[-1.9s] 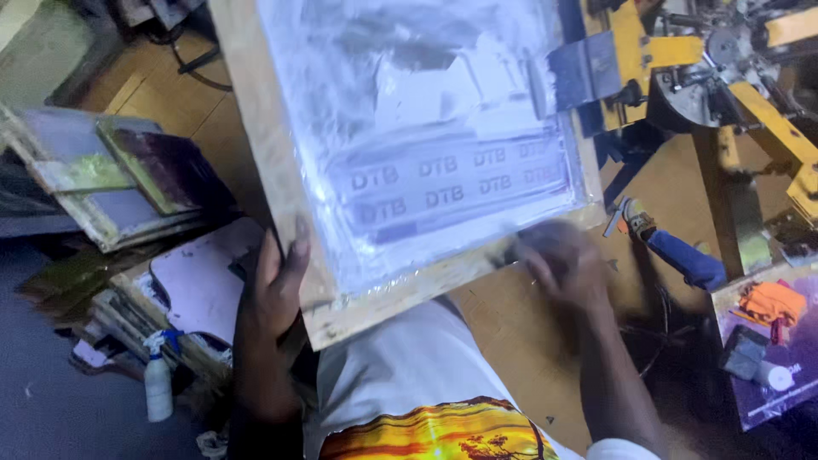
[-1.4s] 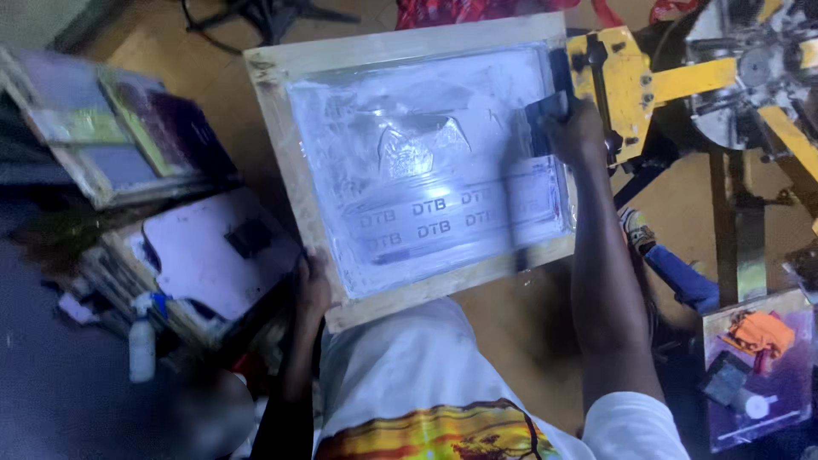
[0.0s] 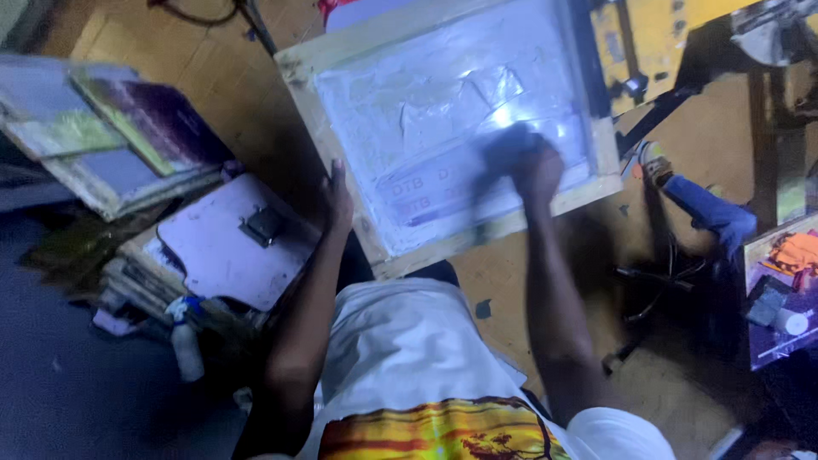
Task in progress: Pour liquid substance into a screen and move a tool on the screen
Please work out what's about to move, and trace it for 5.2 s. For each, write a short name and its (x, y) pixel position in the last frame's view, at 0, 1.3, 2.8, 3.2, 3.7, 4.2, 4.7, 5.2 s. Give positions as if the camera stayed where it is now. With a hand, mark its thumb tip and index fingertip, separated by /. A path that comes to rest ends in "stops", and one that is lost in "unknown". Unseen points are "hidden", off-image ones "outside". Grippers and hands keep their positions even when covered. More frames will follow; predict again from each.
wooden screen printing frame: (450, 121) (448, 115) (452, 130) (450, 120) (450, 118) (473, 115) (572, 150) (560, 111)
dark squeegee: (509, 147) (373, 208) (468, 156) (578, 65) (578, 54) (617, 90) stops
red ribbon: (454, 184) (454, 184) (454, 184) (454, 184) (454, 184) (454, 184) (454, 184) (436, 191)
left hand: (337, 154)/(338, 164) (333, 140)/(332, 155) (338, 153)/(337, 173) (336, 155)/(346, 166) (341, 208)/(337, 209) (342, 233)/(349, 241) (367, 227)/(377, 231) (380, 216)/(384, 223)
right hand: (521, 158)/(528, 147) (394, 217)/(398, 199) (484, 177)/(490, 167) (577, 67)/(591, 66) (570, 71)/(582, 50) (402, 350)/(398, 334) (518, 414)/(520, 401) (541, 322)/(555, 320)

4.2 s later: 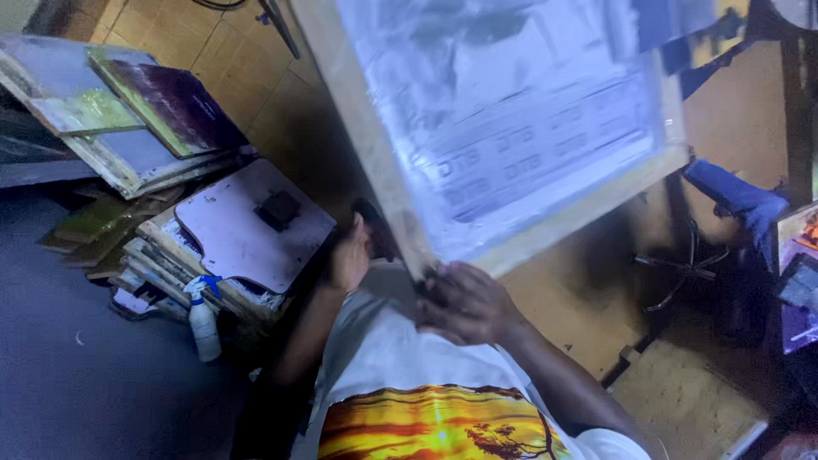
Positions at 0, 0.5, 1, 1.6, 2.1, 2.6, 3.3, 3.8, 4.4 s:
wooden screen printing frame: (498, 89) (602, 119) (588, 82) (647, 34) stops
red ribbon: hidden (456, 179) (447, 181) (479, 174) (504, 169) (520, 157) (571, 194) (510, 191) (459, 199)
left hand: (360, 214)/(367, 224) (387, 208)/(396, 211) (396, 201)/(400, 208) (411, 205)/(414, 204) (415, 204)/(408, 201) (421, 203)/(418, 205) (395, 212)/(393, 213) (300, 260)/(297, 255) (248, 286)/(249, 293)
right hand: (423, 328)/(420, 311) (550, 380)/(552, 366) (572, 291)/(588, 287) (569, 179)/(571, 168) (649, 114)/(637, 115) (660, 119)/(657, 121) (755, 155)/(744, 139) (727, 138)/(722, 124) (654, 118)/(658, 120)

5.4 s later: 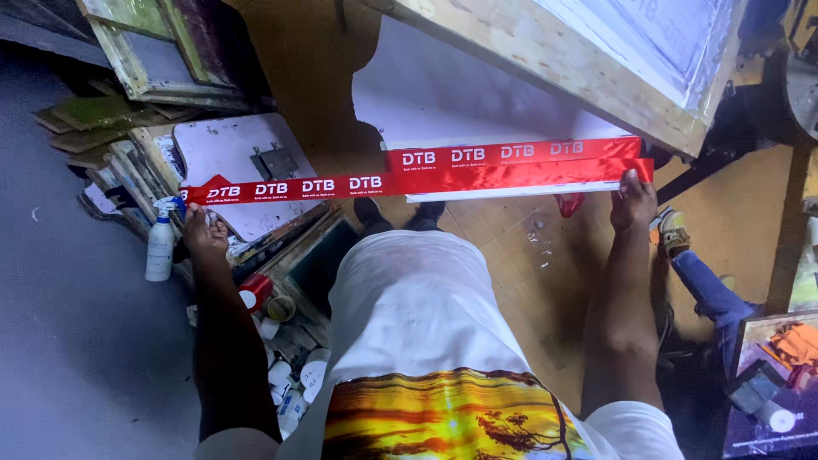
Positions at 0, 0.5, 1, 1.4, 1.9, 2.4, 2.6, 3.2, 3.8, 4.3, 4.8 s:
red ribbon: (428, 183) (430, 182) (424, 184) (420, 183) (419, 183) (431, 180) (429, 180) (435, 176) (430, 178) (415, 161) (415, 161)
red ribbon: (509, 152) (509, 152) (509, 152) (509, 152) (509, 152) (509, 152) (509, 152) (509, 152) (509, 152) (490, 156) (485, 161)
left hand: (192, 196)/(193, 204) (199, 204)/(197, 213) (198, 201)/(203, 212) (199, 196)/(196, 210) (198, 197)/(196, 208) (247, 205)/(240, 208) (363, 198)/(349, 183) (382, 202)/(376, 191) (354, 150)/(363, 162) (354, 146)/(372, 164) (382, 178)/(379, 177)
right hand: (634, 162)/(633, 168) (631, 162)/(633, 170) (628, 171)/(632, 176) (628, 168)/(631, 173) (629, 170)/(630, 175) (635, 175)/(642, 188) (534, 184)/(529, 181) (634, 166)/(644, 161) (634, 123)/(601, 135) (622, 136)/(605, 138) (629, 171)/(641, 167)

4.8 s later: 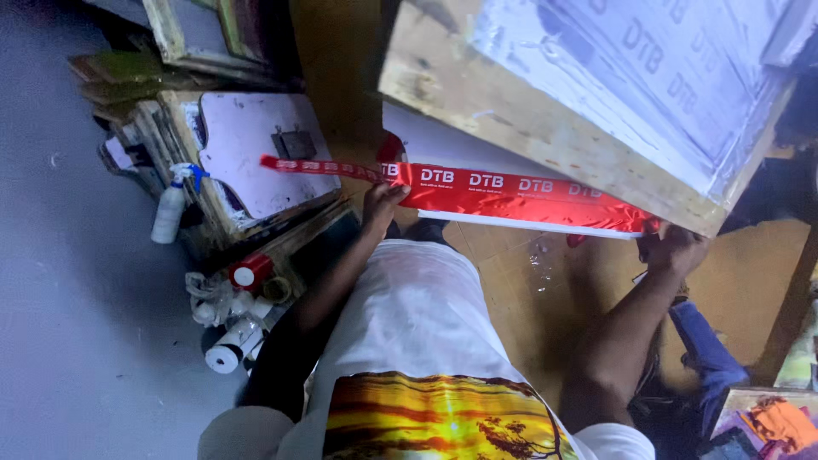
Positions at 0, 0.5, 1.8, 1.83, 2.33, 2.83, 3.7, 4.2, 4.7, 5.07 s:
red ribbon: (511, 185) (514, 183) (460, 173) (457, 172) (440, 163) (434, 161) (431, 165) (436, 165) (468, 169) (472, 174)
left hand: (407, 187)/(403, 183) (417, 183)/(406, 184) (264, 153)/(261, 153) (261, 153)/(258, 151) (231, 135)/(223, 140) (224, 134)/(214, 140) (224, 138)/(214, 143) (251, 153)/(242, 144) (461, 212)/(464, 180) (410, 188)/(406, 158)
right hand: (653, 221)/(666, 219) (653, 259)/(654, 239) (636, 230)/(648, 240) (635, 229)/(644, 240) (641, 219)/(647, 215) (631, 225)/(643, 222) (629, 230)/(641, 223) (660, 203)/(669, 199) (468, 207)/(481, 188) (655, 188)/(673, 186)

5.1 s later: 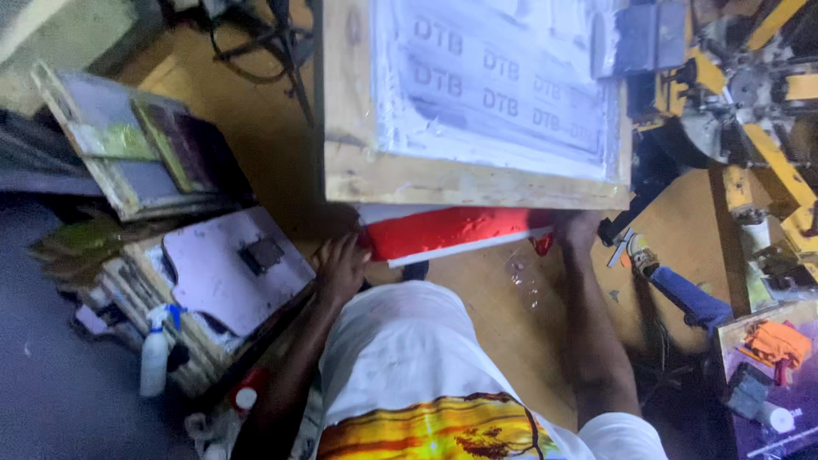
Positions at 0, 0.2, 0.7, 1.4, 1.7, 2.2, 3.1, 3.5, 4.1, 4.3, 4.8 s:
wooden screen printing frame: (486, 51) (486, 51) (493, 44) (440, 196) (446, 196) (451, 190) (335, 242) stops
dark squeegee: (642, 38) (642, 38) (642, 38) (565, 129) (547, 147) (512, 162) (449, 197) stops
clear plastic bottle with orange cap: hidden hidden hidden hidden hidden hidden outside outside outside outside (409, 458)
small pen-like tool: hidden hidden hidden hidden hidden hidden hidden (372, 419) outside hidden hidden
left hand: (370, 256)/(358, 233) (359, 254)/(349, 236) (314, 218)/(328, 220) (343, 319)/(333, 304) (343, 296)/(340, 293) (350, 276)/(351, 286) (356, 302)/(361, 298) (368, 382)/(363, 380) outside outside outside
right hand: (563, 188)/(577, 182) (470, 235)/(475, 243) (494, 212)/(491, 206) (580, 116)/(597, 119) (545, 154)/(559, 149) (505, 202)/(506, 179) (386, 311)/(377, 308) (372, 432)/(360, 424) outside outside outside

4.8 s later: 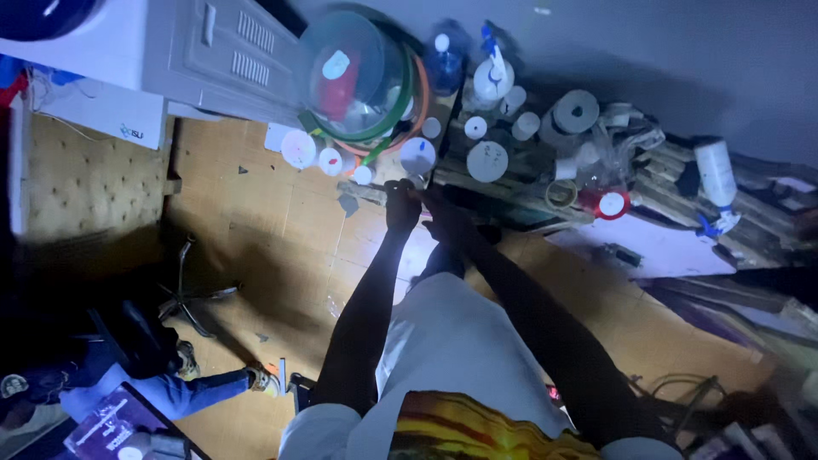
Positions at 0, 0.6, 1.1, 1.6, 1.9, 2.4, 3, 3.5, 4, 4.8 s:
clear plastic bottle with orange cap: (401, 189) (493, 272) (595, 416) (634, 440) (624, 453) outside (756, 459) outside outside outside
left hand: (412, 194)/(411, 187) (510, 305)/(509, 254) (571, 435)/(621, 420) (627, 429)/(661, 439) (638, 454)/outside outside outside/(779, 448) outside outside outside
right hand: (416, 223)/(413, 190) (488, 284)/(504, 258) (611, 444)/(642, 449) outside outside outside/(554, 457) outside/(572, 458) outside/(549, 457) outside outside

